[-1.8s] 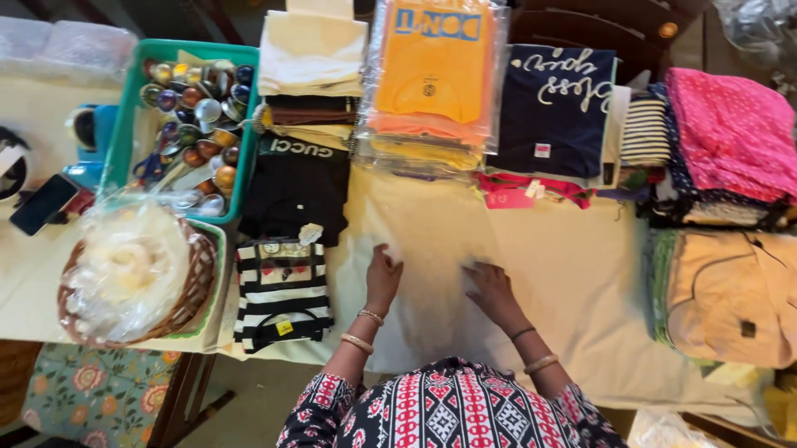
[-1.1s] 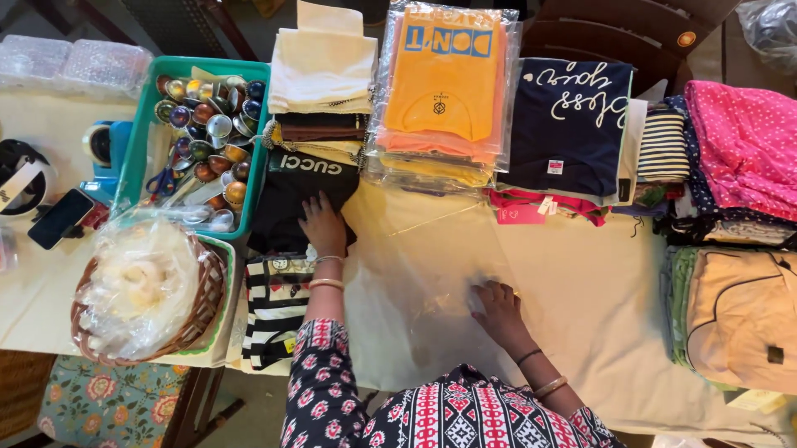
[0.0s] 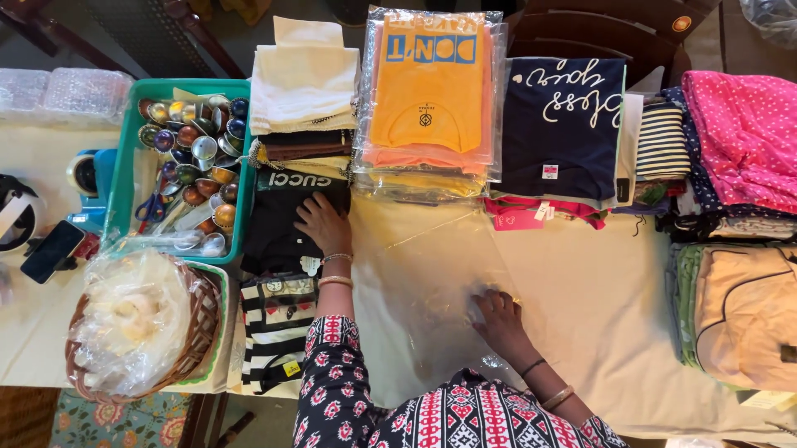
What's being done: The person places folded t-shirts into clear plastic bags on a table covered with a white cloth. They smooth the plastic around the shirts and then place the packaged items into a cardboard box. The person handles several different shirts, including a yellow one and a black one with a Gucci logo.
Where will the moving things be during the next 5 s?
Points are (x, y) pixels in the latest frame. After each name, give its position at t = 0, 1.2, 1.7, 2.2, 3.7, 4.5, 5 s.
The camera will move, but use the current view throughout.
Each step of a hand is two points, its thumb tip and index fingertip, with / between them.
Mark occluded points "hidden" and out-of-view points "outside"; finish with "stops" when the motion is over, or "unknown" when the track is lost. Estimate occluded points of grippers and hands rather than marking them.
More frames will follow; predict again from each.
black Gucci t-shirt: (294, 218) (299, 219) (343, 257) (457, 303) (460, 305) (553, 336) (586, 382)
clear plastic bag: (432, 289) (432, 289) (432, 289) (432, 289) (432, 289) (466, 315) (499, 325)
left hand: (342, 211)/(313, 194) (299, 199)/(293, 196) (344, 244)/(342, 246) (433, 295)/(426, 286) (430, 311)/(410, 294) (478, 389)/(482, 354) (476, 353)/(475, 347)
right hand: (476, 328)/(476, 297) (478, 328)/(478, 297) (459, 301)/(449, 283) (477, 306)/(479, 290) (486, 322)/(505, 287) (567, 331)/(556, 326) (592, 384)/(593, 378)

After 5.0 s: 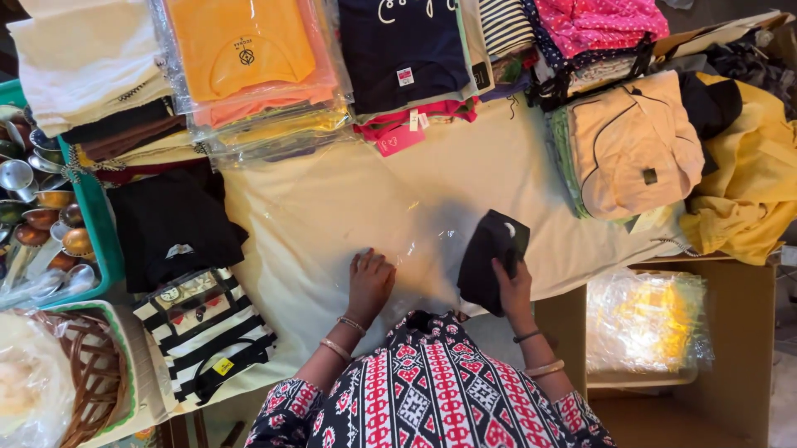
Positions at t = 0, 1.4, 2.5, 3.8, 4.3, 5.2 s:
black Gucci t-shirt: (492, 261) (329, 217) (329, 211) (344, 225) (343, 218) (348, 217)
clear plastic bag: (405, 243) (328, 241) (334, 234) (354, 244) (357, 230) (373, 233)
left hand: (392, 276)/(390, 272) (391, 300)/(392, 285) (389, 300)/(391, 288) (408, 306)/(397, 302) (355, 242)/(341, 212) (365, 292)/(347, 280)
right hand: (496, 261)/(497, 256) (324, 238)/(327, 207) (326, 260)/(312, 228) (379, 254)/(378, 218) (396, 226)/(390, 199) (437, 203)/(448, 178)

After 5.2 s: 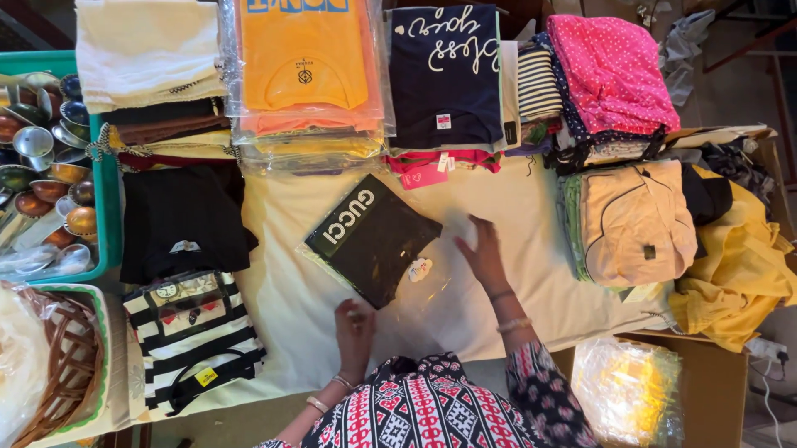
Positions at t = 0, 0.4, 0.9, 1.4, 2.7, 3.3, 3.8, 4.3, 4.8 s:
clear plastic bag: (392, 259) (384, 265) (374, 268) (367, 261) (371, 260) (371, 262) (373, 265) (368, 247) (367, 253)
left hand: (377, 316)/(360, 301) (362, 313)/(356, 317) (390, 335)/(391, 307) (390, 334)/(391, 324) (391, 344)/(391, 332) (349, 311)/(340, 310) (342, 320)/(343, 319) (321, 301)/(320, 299) (323, 305)/(318, 305)
right hand: (458, 239)/(471, 217) (439, 254)/(449, 234) (426, 338)/(429, 327) (392, 297)/(399, 273) (429, 318)/(420, 305) (431, 263)/(443, 242) (440, 273)/(439, 273) (439, 261)/(439, 260) (439, 268)/(444, 260)

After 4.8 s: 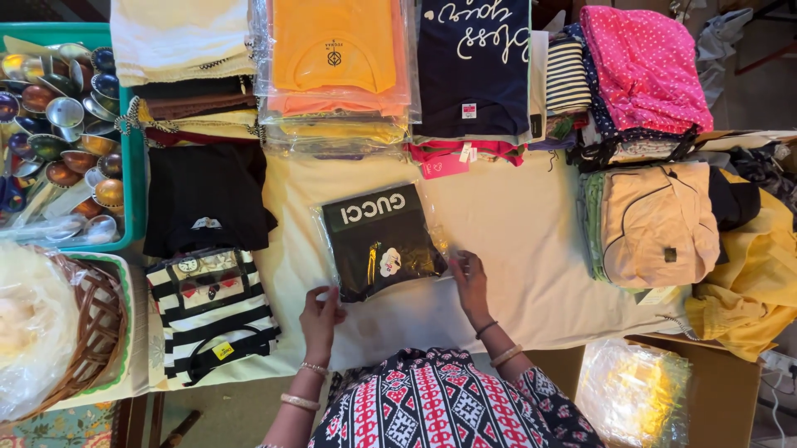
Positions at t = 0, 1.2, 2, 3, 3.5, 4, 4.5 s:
black Gucci t-shirt: (381, 240) (383, 237) (382, 247) outside stops
clear plastic bag: (382, 243) (383, 240) (381, 250) (337, 1) stops
left hand: (335, 291)/(330, 290) (357, 272)/(323, 258) (347, 287)/(339, 284) (323, 39)/outside (330, 53)/(310, 2) (290, 226)/(269, 203) (354, 260)/(352, 241)
right hand: (453, 262)/(458, 254) (435, 245)/(459, 224) (429, 263)/(442, 241) (395, 46)/(401, 18) (398, 59)/(406, 29) (447, 261)/(450, 242) (508, 328)/(520, 309)

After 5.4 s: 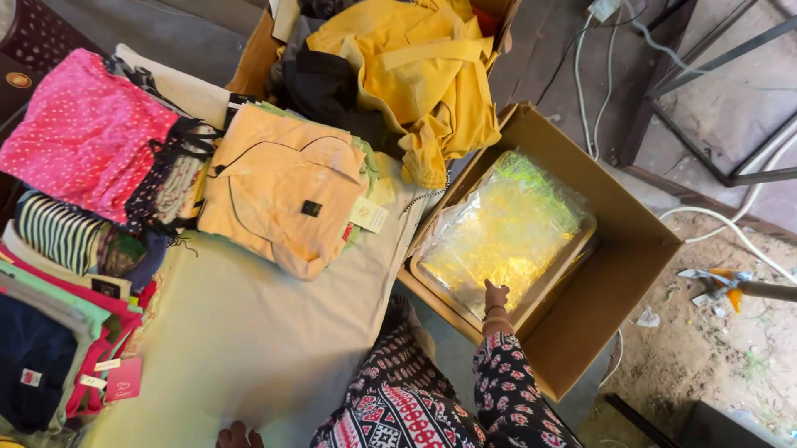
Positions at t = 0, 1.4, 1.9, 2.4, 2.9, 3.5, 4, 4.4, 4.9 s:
clear plastic bag: (501, 236) (212, 428) outside (202, 442) outside outside outside outside outside
left hand: (254, 431)/(244, 419) outside/(200, 435) outside outside outside outside outside outside outside
right hand: (483, 277)/(503, 282) outside outside (258, 403)/(266, 402) (252, 414)/(253, 408) outside outside/(174, 445) outside outside

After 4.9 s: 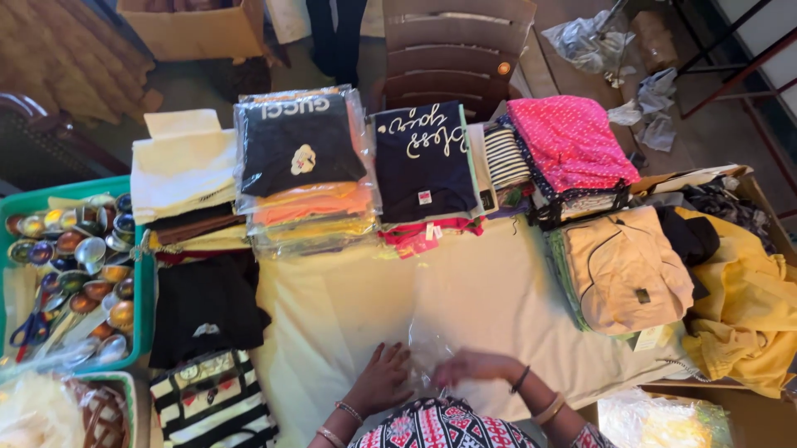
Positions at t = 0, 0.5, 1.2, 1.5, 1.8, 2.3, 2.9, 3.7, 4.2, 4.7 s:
clear plastic bag: (380, 317) (405, 298) (420, 307) (438, 308) stops
navy t-shirt with white script: (422, 163) (422, 163) (422, 163) (422, 163) (422, 163) (422, 163) (434, 165) (448, 158) (543, 223) (422, 298)
left hand: (404, 389)/(398, 379) (425, 347)/(443, 338) (452, 339)/(455, 328) (461, 341)/(467, 317) (448, 333)/(453, 311) (436, 220)/(433, 204) (420, 153)/(379, 157) (439, 158)/(441, 113) (519, 239)/(536, 185) (405, 314)/(391, 275)
right hand: (448, 373)/(437, 375) (455, 171)/(476, 152) (452, 170)/(461, 158) (447, 176)/(467, 154) (456, 171)/(473, 145) (437, 278)/(438, 269) (448, 313)/(444, 291) (446, 315)/(441, 291) (444, 311)/(442, 297) (457, 311)/(450, 296)

